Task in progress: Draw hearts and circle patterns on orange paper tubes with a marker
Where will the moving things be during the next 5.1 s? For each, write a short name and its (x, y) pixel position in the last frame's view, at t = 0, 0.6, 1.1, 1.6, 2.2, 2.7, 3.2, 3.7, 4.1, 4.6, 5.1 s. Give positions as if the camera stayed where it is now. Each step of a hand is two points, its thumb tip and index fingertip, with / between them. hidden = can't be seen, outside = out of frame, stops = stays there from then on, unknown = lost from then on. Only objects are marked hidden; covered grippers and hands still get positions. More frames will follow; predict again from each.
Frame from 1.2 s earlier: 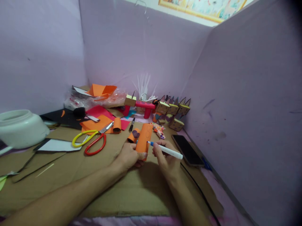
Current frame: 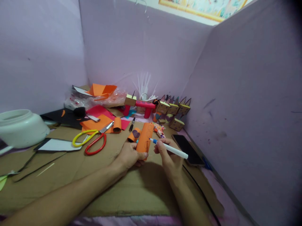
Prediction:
long orange paper tube: (145, 140) (155, 151) (146, 150) (146, 149) (147, 150) (147, 149) (147, 149) (152, 147) (145, 146) stops
white marker with blue tip: (169, 148) (176, 143) (183, 149) (179, 148) (176, 147) (174, 148) (176, 147) (168, 145) (184, 144) (172, 149) (169, 148)
left hand: (150, 154)/(145, 152) (157, 160)/(156, 152) (154, 157)/(149, 157) (153, 157)/(148, 157) (152, 157)/(149, 157) (152, 156)/(149, 156) (153, 157)/(148, 156) (157, 159)/(153, 156) (148, 156)/(145, 156) stops
right hand: (159, 142)/(158, 142) (164, 139)/(167, 134) (180, 141)/(171, 135) (169, 140)/(167, 143) (165, 139)/(165, 141) (163, 141)/(162, 144) (166, 140)/(164, 140) (155, 143)/(158, 136) (180, 136)/(172, 133) (162, 142)/(160, 144) (160, 140)/(159, 143)

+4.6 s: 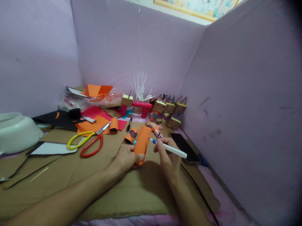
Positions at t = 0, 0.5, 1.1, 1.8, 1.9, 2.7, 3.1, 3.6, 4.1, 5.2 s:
right hand: (159, 141)/(157, 143) (156, 140)/(155, 142) (154, 142)/(153, 145) (164, 137)/(161, 137) (163, 136)/(161, 133) (166, 139)/(159, 137) (160, 139)/(159, 142) (157, 139)/(157, 141) (157, 139)/(157, 141) (155, 142)/(155, 145)

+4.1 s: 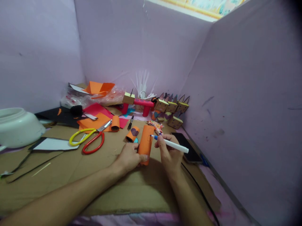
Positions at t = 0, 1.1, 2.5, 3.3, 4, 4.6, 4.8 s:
white marker with blue tip: (170, 144) (169, 146) (163, 149) (168, 145) (166, 149) stops
right hand: (159, 138)/(159, 139) (157, 140)/(157, 143) (152, 145)/(152, 148) (156, 140)/(156, 145) (153, 144)/(154, 148) stops

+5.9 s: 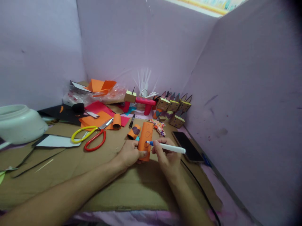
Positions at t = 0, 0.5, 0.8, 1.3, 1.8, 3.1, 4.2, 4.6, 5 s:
long orange paper tube: (145, 141) (145, 141) (145, 141) (145, 141) (145, 142) (144, 139) (150, 150) stops
white marker with blue tip: (166, 147) (171, 146) (169, 146) (165, 148) (165, 148) (177, 146) (171, 142) (169, 143) (171, 141)
left hand: (149, 153)/(149, 151) (149, 154)/(148, 150) (149, 153)/(149, 150) (152, 153)/(149, 150) (153, 152)/(149, 150) (150, 150)/(147, 147) (155, 161)/(154, 156) (154, 155)/(152, 152) (155, 156)/(153, 153)
right hand: (155, 142)/(154, 145) (159, 140)/(159, 144) (157, 141)/(156, 144) (153, 143)/(153, 146) (153, 144)/(154, 148) (168, 138)/(167, 140) (159, 138)/(161, 134) (158, 137)/(159, 134) (161, 137)/(161, 131)

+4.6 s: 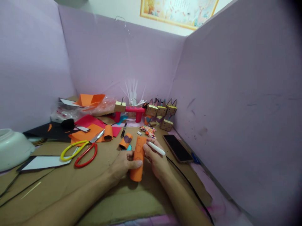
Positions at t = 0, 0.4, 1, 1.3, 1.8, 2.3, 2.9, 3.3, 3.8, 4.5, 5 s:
long orange paper tube: (139, 158) (139, 159) (144, 153) (143, 152) (140, 152) (143, 150) (137, 155) stops
white marker with blue tip: (156, 148) (158, 146) (163, 146) (163, 146) (158, 145) (161, 144) (169, 144) (164, 148) (161, 147) stops
left hand: (143, 161)/(142, 159) (144, 163)/(143, 160) (145, 169)/(143, 152) (145, 168)/(143, 157) (145, 166)/(142, 161) (146, 166)/(144, 160) (142, 165)/(139, 162) stops
right hand: (146, 144)/(148, 141) (148, 143)/(149, 138) (153, 143)/(152, 134) (151, 142)/(153, 134) (144, 146)/(149, 138) (146, 144)/(151, 134) (167, 137)/(159, 136) (156, 142)/(155, 144) (156, 143)/(152, 141) stops

